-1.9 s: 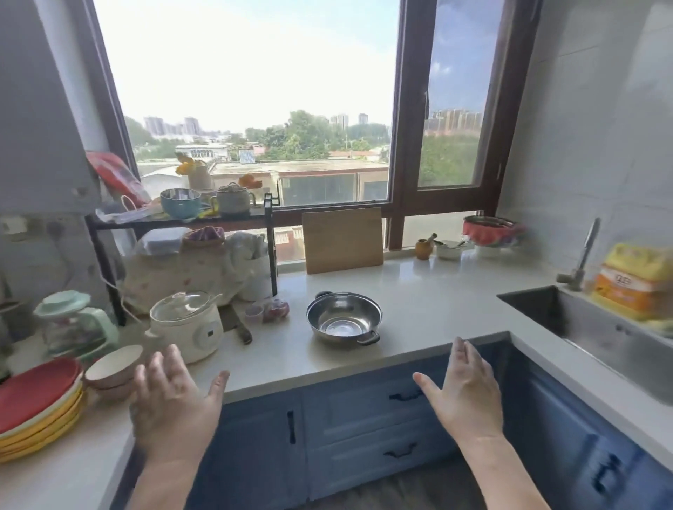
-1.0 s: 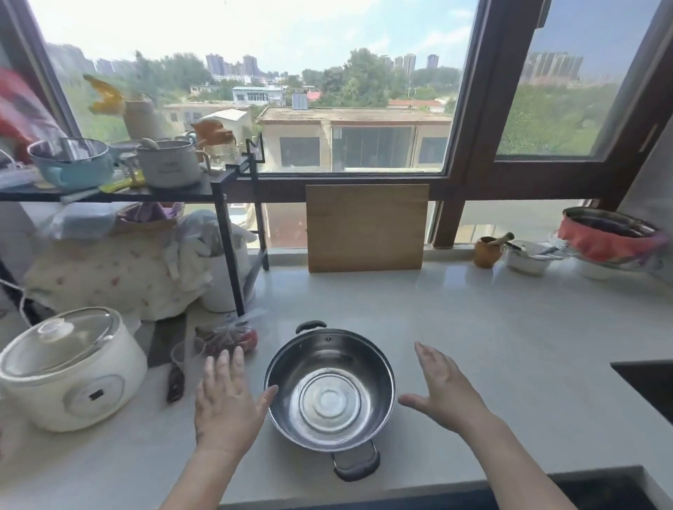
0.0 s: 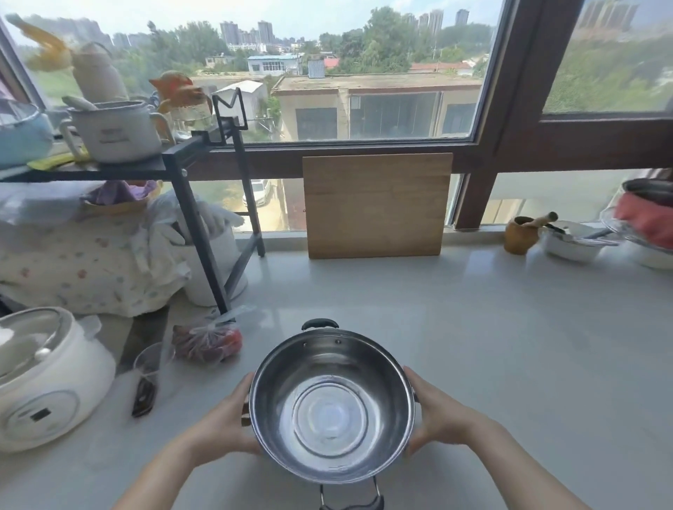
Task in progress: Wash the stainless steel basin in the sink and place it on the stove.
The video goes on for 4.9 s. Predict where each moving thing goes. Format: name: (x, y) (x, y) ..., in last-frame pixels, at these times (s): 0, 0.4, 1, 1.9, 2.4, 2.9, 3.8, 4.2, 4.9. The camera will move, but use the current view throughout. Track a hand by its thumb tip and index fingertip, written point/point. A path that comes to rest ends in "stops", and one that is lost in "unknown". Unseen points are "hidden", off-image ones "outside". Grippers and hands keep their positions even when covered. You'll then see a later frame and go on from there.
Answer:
stainless steel basin with black handles: (331, 407) (468, 379) outside outside outside outside outside outside outside
left hand: (276, 456)/(277, 374) (402, 401)/(411, 329) outside outside outside outside outside outside outside
right hand: (403, 455)/(384, 371) (545, 460)/(540, 370) outside outside outside outside outside outside outside

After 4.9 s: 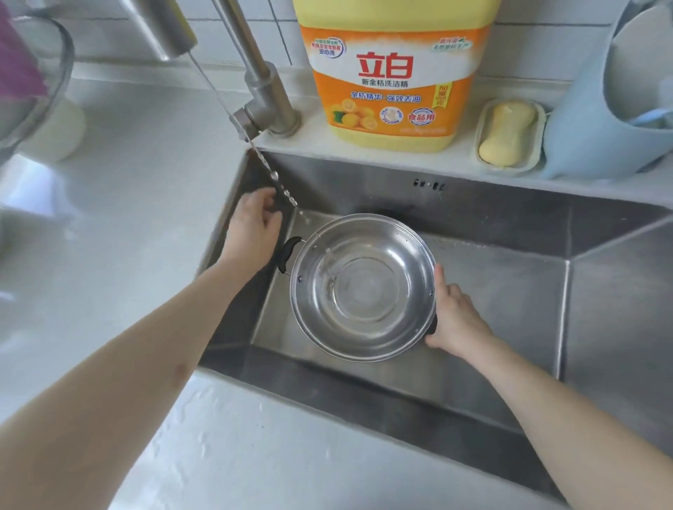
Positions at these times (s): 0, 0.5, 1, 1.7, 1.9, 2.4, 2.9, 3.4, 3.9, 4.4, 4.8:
stainless steel basin with black handles: (363, 287) (370, 292) (371, 291) (370, 292) (371, 292) (370, 291) (367, 293) (366, 297) (354, 306) (326, 247) (325, 282)
left hand: (275, 213)/(269, 190) (259, 183)/(241, 175) (230, 128)/(244, 130) (227, 132)/(241, 131) (230, 127)/(244, 128) (301, 324)/(305, 245) (297, 319)/(309, 232) (304, 324)/(309, 239) (267, 321)/(298, 229) (229, 314)/(209, 161) (179, 340)/(216, 173)
right hand: (421, 339)/(441, 260) (432, 326)/(446, 251) (434, 325)/(446, 251) (436, 326)/(446, 251) (435, 326)/(445, 251) (434, 326)/(445, 250) (419, 348)/(444, 254) (420, 348)/(438, 252) (427, 364)/(432, 247) (432, 330)/(442, 133) (487, 346)/(427, 156)

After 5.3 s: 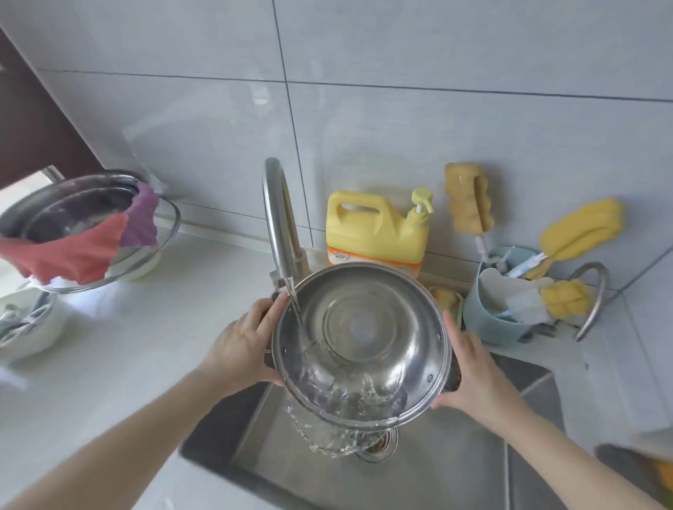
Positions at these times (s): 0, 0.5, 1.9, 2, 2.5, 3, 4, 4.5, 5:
stainless steel basin with black handles: (362, 346) (404, 323) (287, 396) (283, 384) (342, 364) (292, 389) (387, 345) (400, 363) (357, 406)
left hand: (286, 393)/(283, 291) (319, 341)/(281, 290) (199, 374)/(251, 302) (185, 380)/(246, 282) (253, 435)/(274, 317) (204, 389)/(243, 290) (298, 361)/(264, 314) (315, 393)/(297, 298) (259, 421)/(294, 330)
right hand: (423, 408)/(446, 311) (499, 370)/(537, 318) (383, 465)/(356, 367) (370, 458)/(364, 347) (440, 377)/(377, 267) (381, 460)/(369, 338) (481, 391)/(508, 338) (494, 435)/(492, 319) (457, 436)/(412, 331)

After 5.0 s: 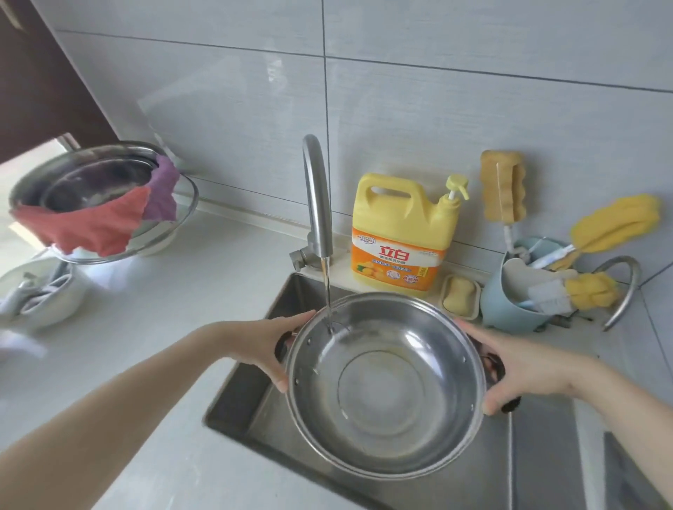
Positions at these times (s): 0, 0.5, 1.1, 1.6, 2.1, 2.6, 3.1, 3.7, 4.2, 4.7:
stainless steel basin with black handles: (386, 385) (307, 365) (380, 389) (367, 352) (384, 348) (338, 344) (324, 327) (367, 322) (306, 325) (390, 334)
left hand: (290, 395)/(321, 310) (220, 352)/(275, 267) (284, 404)/(319, 321) (291, 373)/(298, 286) (293, 373)/(287, 308) (268, 366)/(249, 320) (256, 359)/(234, 310) (289, 358)/(276, 289) (236, 359)/(213, 307) (306, 349)/(296, 293)
right hand: (484, 415)/(442, 316) (391, 429)/(386, 330) (475, 403)/(434, 313) (431, 402)/(451, 316) (472, 410)/(480, 335) (423, 387)/(416, 315) (408, 362)/(393, 291) (438, 348)/(444, 286) (394, 361)/(382, 291) (466, 371)/(476, 306)

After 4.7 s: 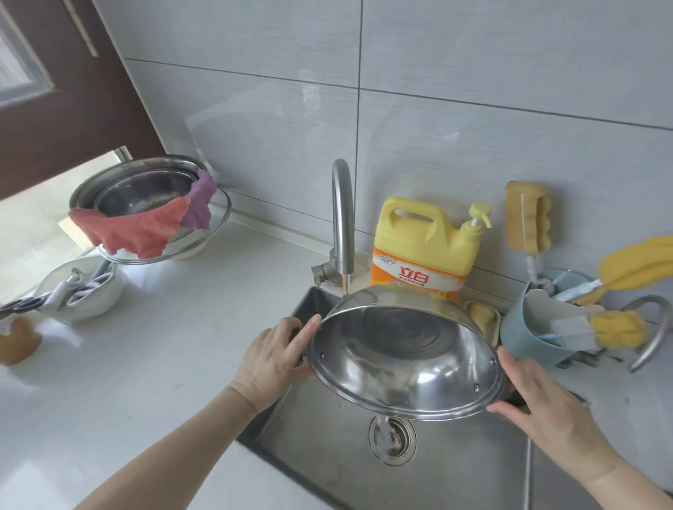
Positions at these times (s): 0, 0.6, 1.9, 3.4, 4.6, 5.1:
stainless steel basin with black handles: (405, 354) (374, 346) (396, 338) (449, 356) (368, 336) (366, 336)
left hand: (321, 362)/(315, 307) (293, 377)/(287, 304) (312, 365)/(312, 295) (353, 365)/(353, 305) (291, 367)/(286, 301) (292, 363)/(284, 298)
right hand: (480, 399)/(493, 334) (456, 402)/(453, 319) (473, 369)/(475, 310) (541, 396)/(546, 341) (451, 392)/(443, 307) (451, 392)/(442, 306)

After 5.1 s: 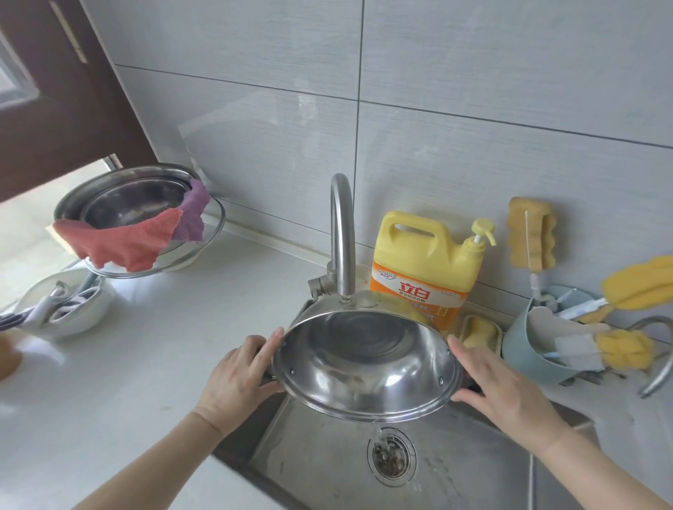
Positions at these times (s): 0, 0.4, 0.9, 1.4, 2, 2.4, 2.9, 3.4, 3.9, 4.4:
stainless steel basin with black handles: (367, 358) (313, 356) (406, 381) (385, 402) (341, 363) (393, 396) (384, 376) (432, 387) (459, 394) (440, 453)
left hand: (289, 386)/(281, 318) (241, 384)/(227, 332) (322, 395)/(325, 317) (291, 393)/(328, 320) (255, 349)/(299, 272) (289, 392)/(326, 311) (299, 377)/(318, 297) (324, 389)/(320, 342) (336, 381)/(334, 343) (354, 447)/(379, 372)
right hand: (455, 416)/(446, 327) (406, 401)/(393, 324) (484, 423)/(489, 340) (481, 423)/(440, 338) (418, 420)/(424, 323) (500, 407)/(455, 313) (465, 428)/(472, 330) (535, 459)/(559, 372) (574, 482)/(605, 410) outside/(523, 416)

